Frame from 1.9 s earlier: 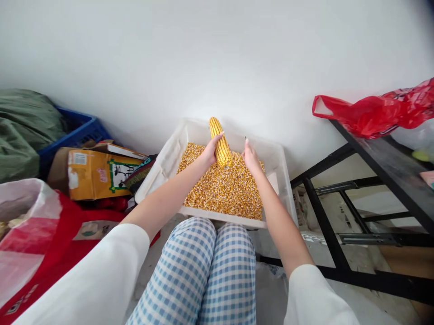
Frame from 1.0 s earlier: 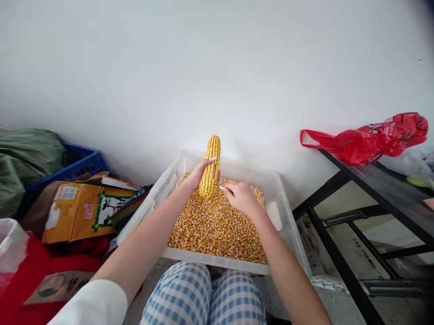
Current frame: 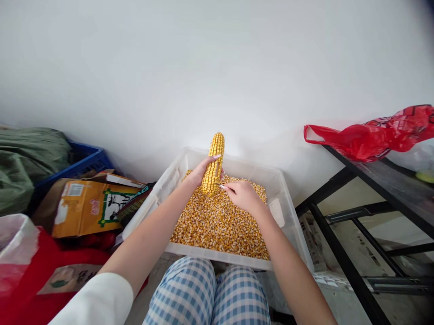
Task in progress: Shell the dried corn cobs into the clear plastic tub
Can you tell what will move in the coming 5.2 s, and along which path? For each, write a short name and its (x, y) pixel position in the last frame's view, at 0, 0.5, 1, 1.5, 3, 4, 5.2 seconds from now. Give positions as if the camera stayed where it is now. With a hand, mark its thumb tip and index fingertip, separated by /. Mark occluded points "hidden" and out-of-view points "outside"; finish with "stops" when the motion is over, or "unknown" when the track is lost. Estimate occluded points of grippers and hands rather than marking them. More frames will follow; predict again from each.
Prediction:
left hand: (217, 158)/(221, 166) (217, 157)/(221, 166) (217, 158)/(221, 165) (218, 158)/(222, 167) (226, 166)/(225, 170) (226, 166)/(226, 170) (219, 160)/(221, 168)
right hand: (225, 188)/(228, 197) (226, 187)/(228, 196) (225, 187)/(227, 195) (225, 188)/(227, 195) (222, 193)/(223, 199) (218, 193)/(227, 200) (221, 187)/(228, 197)

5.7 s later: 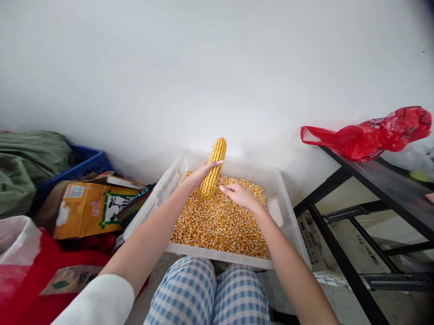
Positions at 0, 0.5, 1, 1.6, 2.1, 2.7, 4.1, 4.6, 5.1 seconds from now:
small metal shelling tool: (220, 186) (221, 189) (222, 189) (220, 190) (220, 187) (222, 183) (222, 184) (226, 178) (225, 179)
left hand: (222, 162)/(222, 170) (225, 167)/(224, 169) (225, 168)/(224, 169) (225, 167)/(224, 169) (223, 163)/(222, 167) (216, 160)/(216, 165) (221, 163)/(223, 171) (213, 158)/(217, 166) (214, 159)/(216, 165)
right hand: (221, 188)/(229, 198) (222, 190)/(229, 201) (223, 191)/(231, 201) (221, 191)/(228, 202) (221, 189)/(226, 200) (222, 184)/(227, 195) (223, 186)/(229, 196) (228, 180)/(227, 186) unknown

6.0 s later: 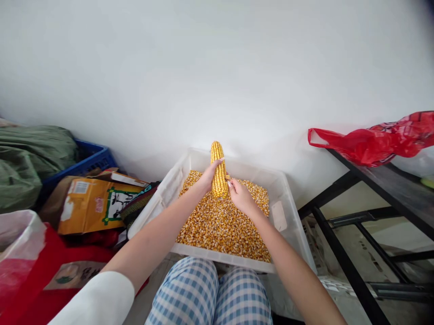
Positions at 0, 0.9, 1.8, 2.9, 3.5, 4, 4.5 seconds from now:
dried yellow corn cob: (218, 170) (215, 165) (219, 172) (212, 165) (214, 166) (226, 152) (222, 152)
small metal shelling tool: (228, 181) (226, 186) (222, 194) (225, 190) (232, 186) (234, 182) (233, 180)
left hand: (223, 160)/(226, 168) (219, 157)/(222, 165) (229, 169)/(227, 172) (216, 157)/(218, 165) (221, 160)/(220, 162) (232, 147)/(228, 149) (228, 145)/(226, 149)
right hand: (230, 184)/(228, 188) (228, 188)/(230, 196) (223, 198)/(225, 205) (226, 192)/(228, 200) (234, 187)/(235, 191) stops

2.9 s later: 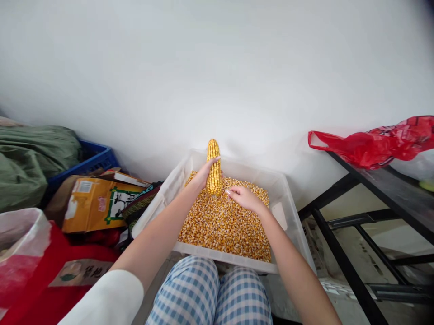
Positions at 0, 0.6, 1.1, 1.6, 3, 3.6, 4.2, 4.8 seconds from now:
dried yellow corn cob: (214, 166) (216, 167) (228, 154) (224, 153) (166, 190) (165, 186) (157, 184) (221, 159)
small metal shelling tool: (227, 190) (233, 186) (235, 182) (234, 181) (294, 193) (296, 195) (297, 199) (242, 174)
left hand: (218, 158)/(220, 166) (223, 161)/(221, 163) (234, 148)/(230, 151) (230, 147)/(228, 151) (175, 182)/(174, 181) (169, 173)/(171, 177) (157, 171)/(161, 171) (219, 144)/(224, 153)
right hand: (227, 192)/(230, 200) (235, 188)/(236, 192) (236, 187)/(236, 187) (236, 185)/(236, 189) (287, 206)/(291, 202) (286, 203)/(291, 202) (287, 207)/(292, 207) (244, 177)/(241, 183)

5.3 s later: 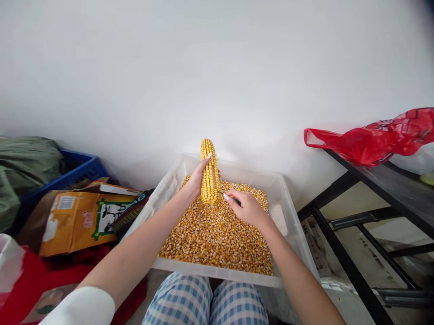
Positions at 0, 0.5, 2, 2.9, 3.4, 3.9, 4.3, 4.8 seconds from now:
dried yellow corn cob: (209, 172) (206, 170) (216, 177) (206, 184) (203, 184) (203, 179) (209, 178) (205, 177)
small metal shelling tool: (232, 198) (228, 199) (221, 207) (220, 205) (220, 203) (221, 199) (221, 203) (221, 195)
left hand: (209, 157)/(217, 164) (207, 157)/(213, 165) (225, 172)/(222, 173) (214, 175)/(210, 178) (208, 173)/(205, 177) (207, 168)/(208, 173) (215, 170)/(217, 176) (207, 166)/(211, 172)
right hand: (227, 198)/(225, 201) (226, 200)/(226, 208) (220, 208)/(220, 218) (219, 207)/(220, 216) (219, 204)/(220, 213) (223, 200)/(224, 210) (221, 205)/(223, 214) (223, 197)/(224, 207)

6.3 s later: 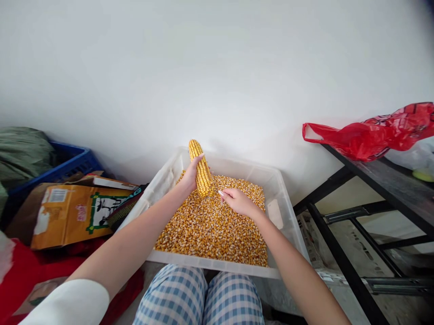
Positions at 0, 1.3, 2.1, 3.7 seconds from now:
small metal shelling tool: (218, 191) (220, 192) (216, 188) (230, 179)
right hand: (220, 193)/(223, 204) (221, 194)/(224, 205) (220, 190)/(220, 201) (223, 179)/(226, 191)

